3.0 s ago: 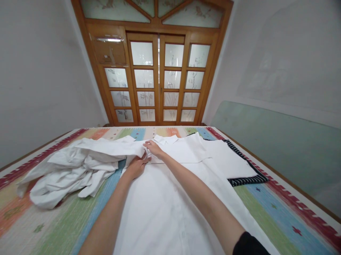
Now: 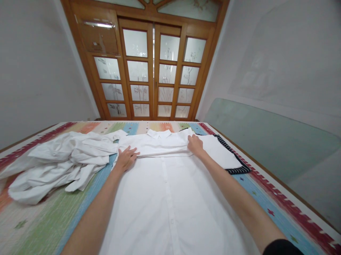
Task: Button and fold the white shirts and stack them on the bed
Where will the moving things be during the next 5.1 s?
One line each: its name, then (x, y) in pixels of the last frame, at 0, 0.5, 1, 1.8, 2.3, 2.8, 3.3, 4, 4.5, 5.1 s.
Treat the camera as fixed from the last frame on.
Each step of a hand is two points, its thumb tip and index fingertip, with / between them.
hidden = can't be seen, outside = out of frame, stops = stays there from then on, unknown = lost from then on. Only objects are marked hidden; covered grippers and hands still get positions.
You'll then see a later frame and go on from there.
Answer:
white button-up shirt: (163, 183) (163, 182) (164, 179) (164, 179) (164, 179) (164, 174) (163, 174) (165, 175) stops
left hand: (136, 155)/(141, 155) (135, 155)/(141, 157) (140, 157)/(139, 150) (132, 147)/(126, 142) (121, 141)/(126, 137) (121, 139)/(123, 138) (121, 135)/(124, 136) (121, 134)/(116, 135) (125, 139)/(120, 140) (128, 138)/(122, 140)
right hand: (192, 142)/(188, 139) (153, 150)/(150, 146) (157, 153)/(158, 145) (168, 151)/(171, 143) (168, 151)/(171, 144) unknown

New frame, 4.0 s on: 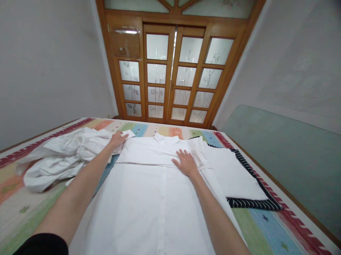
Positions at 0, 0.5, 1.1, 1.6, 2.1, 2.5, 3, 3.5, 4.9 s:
white button-up shirt: (163, 188) (161, 190) (162, 191) (158, 195) (157, 195) (158, 195) (158, 195) (160, 195) (163, 192)
left hand: (128, 135)/(123, 135) (129, 141)/(125, 141) (133, 140)/(127, 141) (131, 148)/(121, 149) (126, 148)/(122, 151) (126, 148)/(121, 150) (127, 148)/(124, 149) (124, 146)/(125, 142) (148, 154)/(144, 147)

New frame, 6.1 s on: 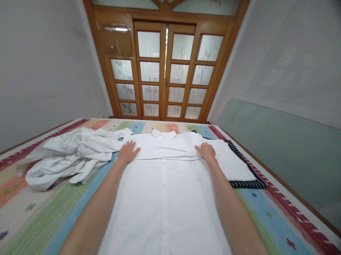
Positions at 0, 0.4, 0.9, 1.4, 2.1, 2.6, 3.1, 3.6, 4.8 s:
left hand: (139, 149)/(135, 143) (135, 148)/(133, 143) (138, 150)/(135, 143) (140, 149)/(136, 143) (158, 156)/(157, 148) (154, 154)/(151, 146) (153, 154)/(150, 147) (152, 164)/(150, 154) outside/(163, 239)
right hand: (196, 146)/(201, 148) (197, 146)/(201, 148) (199, 145)/(202, 147) (199, 148)/(203, 145) (171, 153)/(177, 146) (173, 153)/(179, 146) (173, 154)/(178, 147) (173, 162)/(174, 153) outside

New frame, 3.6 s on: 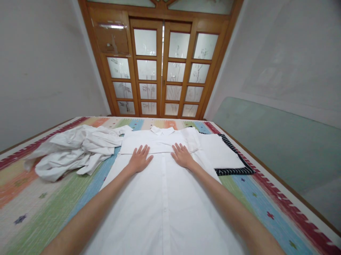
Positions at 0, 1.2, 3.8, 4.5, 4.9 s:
white button-up shirt: (164, 180) (164, 180) (160, 154) (155, 169) (154, 184)
left hand: (152, 157)/(150, 148) (151, 252)/(164, 214) unknown
right hand: (172, 154)/(172, 146) outside (198, 148)/(199, 148) (199, 162)/(197, 160) (206, 167)/(212, 170)

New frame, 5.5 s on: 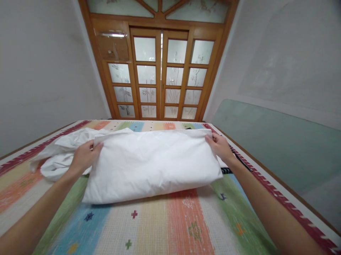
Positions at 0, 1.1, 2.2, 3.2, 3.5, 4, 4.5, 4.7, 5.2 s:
left hand: (102, 144)/(101, 147) (119, 149)/(116, 146) (119, 149)/(116, 145) (128, 154)/(125, 151) (156, 176)/(157, 167) (141, 180)/(144, 166) (122, 165)/(121, 158) (116, 156)/(114, 150) (115, 147)/(113, 147)
right hand: (204, 137)/(204, 140) (195, 139)/(193, 141) (207, 179)/(205, 166) (177, 167)/(175, 159) (156, 184)/(152, 172) (172, 183)/(170, 168) (183, 159)/(187, 151) (188, 150)/(190, 146) (193, 144)/(192, 141)

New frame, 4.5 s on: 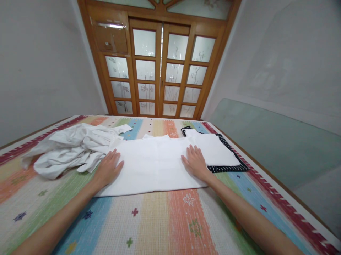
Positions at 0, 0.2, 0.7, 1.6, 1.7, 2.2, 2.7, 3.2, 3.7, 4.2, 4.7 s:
left hand: (121, 162)/(120, 155) (115, 153)/(113, 147) (113, 143)/(112, 143) (116, 143)/(114, 143) (115, 142)/(114, 142) (115, 139)/(112, 140) (121, 141)/(121, 138) (152, 150)/(152, 149) (140, 158)/(142, 153) (142, 173)/(144, 165) (135, 183)/(141, 168)
right hand: (183, 157)/(187, 149) (188, 148)/(190, 144) (194, 142)/(192, 139) (195, 142)/(193, 138) (195, 142)/(193, 138) (196, 143)/(193, 138) (188, 142)/(187, 141) (156, 153)/(156, 147) (169, 157)/(167, 150) (172, 182)/(165, 166) (183, 187)/(175, 173)

